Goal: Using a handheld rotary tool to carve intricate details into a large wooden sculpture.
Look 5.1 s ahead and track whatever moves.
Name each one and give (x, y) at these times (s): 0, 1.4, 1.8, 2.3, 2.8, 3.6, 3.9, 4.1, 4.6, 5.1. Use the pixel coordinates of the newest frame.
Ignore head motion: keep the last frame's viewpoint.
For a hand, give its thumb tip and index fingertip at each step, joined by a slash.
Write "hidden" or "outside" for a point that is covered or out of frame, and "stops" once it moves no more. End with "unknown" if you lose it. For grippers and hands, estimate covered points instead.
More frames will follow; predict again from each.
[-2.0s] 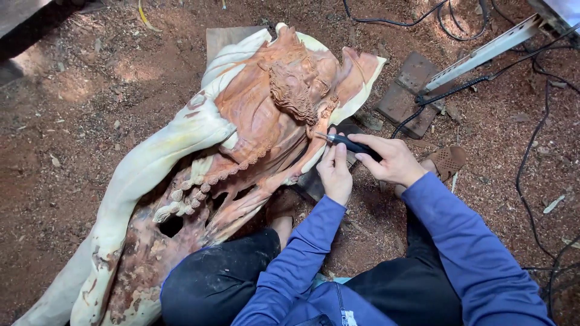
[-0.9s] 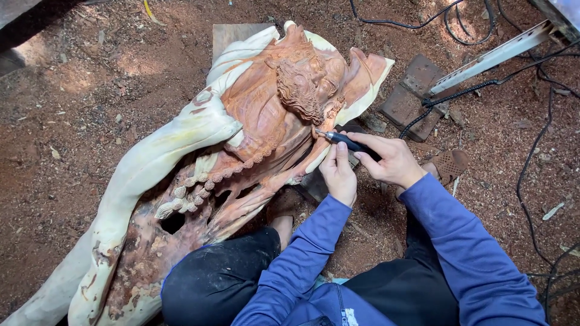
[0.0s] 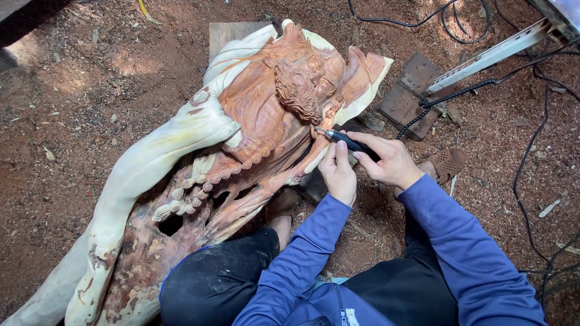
black rotary carving tool: (352, 144) (353, 168) (351, 168) (348, 169) (348, 168) (348, 170) (348, 167) (352, 162) (352, 152) (349, 149)
left hand: (344, 144)/(345, 133) (340, 157)/(350, 147) (338, 157)/(349, 148) (338, 158)/(350, 147) (337, 157)/(349, 147) (335, 157)/(348, 149) (337, 156)/(348, 147) (341, 153)/(350, 143) (338, 148)/(342, 136) (335, 146)/(338, 133)
right hand: (358, 153)/(350, 137) (366, 187)/(349, 157) (363, 189)/(347, 159) (358, 190)/(344, 158) (358, 190)/(344, 156) (358, 189)/(344, 157) (357, 187)/(344, 155) (366, 182)/(350, 152) (369, 167)/(352, 146) (365, 165)/(347, 142)

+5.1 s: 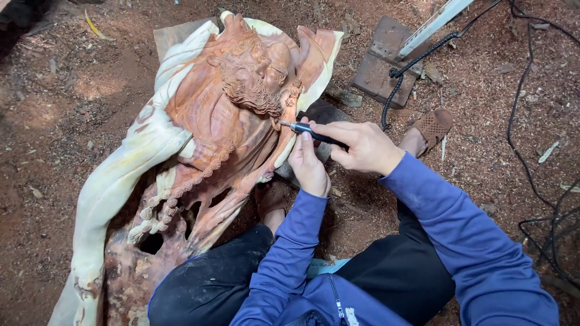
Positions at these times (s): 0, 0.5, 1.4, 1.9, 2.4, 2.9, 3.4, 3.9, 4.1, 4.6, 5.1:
black rotary carving tool: (320, 135) (329, 138) (323, 139) (320, 137) (324, 138) (324, 138) (323, 139) (329, 144) (324, 148) stops
left hand: (306, 134)/(308, 120) (315, 135)/(315, 121) (310, 138)/(313, 124) (307, 137)/(310, 122) (312, 139)/(314, 125) (311, 138)/(312, 124) (311, 139)/(312, 125) (319, 139)/(320, 126) (314, 141)/(316, 129) (308, 141)/(311, 130) (309, 142)/(311, 130)
right hand: (338, 148)/(314, 129) (346, 153)/(323, 131) (342, 150)/(316, 134) (338, 150)/(313, 132) (347, 151)/(321, 134) (345, 150)/(320, 133) (343, 152)/(319, 134) (346, 160)/(326, 136) (334, 165)/(318, 136) (330, 163)/(313, 137) (328, 165)/(313, 139)

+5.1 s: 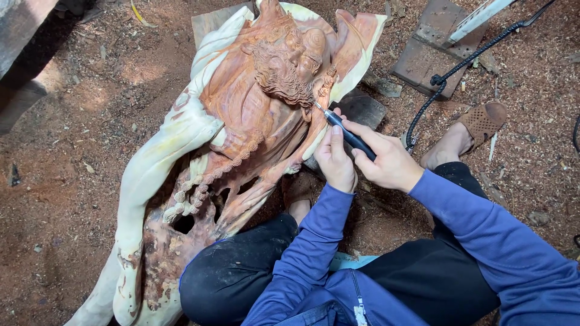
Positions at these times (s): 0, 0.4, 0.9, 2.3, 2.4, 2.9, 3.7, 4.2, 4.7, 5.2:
black rotary carving tool: (349, 135) (349, 136) (350, 136) (356, 119) (356, 119) (364, 133) (347, 130) (358, 143) (352, 155) (365, 164)
left hand: (339, 128)/(341, 115) (339, 127)/(342, 114) (340, 127)/(342, 115) (346, 118)/(351, 107) (345, 118)/(350, 106) (350, 126)/(356, 113) (335, 125)/(337, 108) (352, 132)/(358, 121) (344, 143)/(352, 145) (355, 154)/(370, 155)
right hand: (358, 153)/(343, 125) (358, 153)/(343, 126) (358, 152)/(342, 124) (372, 133)/(349, 115) (372, 133)/(349, 115) (375, 150)/(358, 125) (358, 148)/(339, 124) (365, 168)/(357, 128) (350, 177)/(355, 140) (368, 193)/(369, 147)

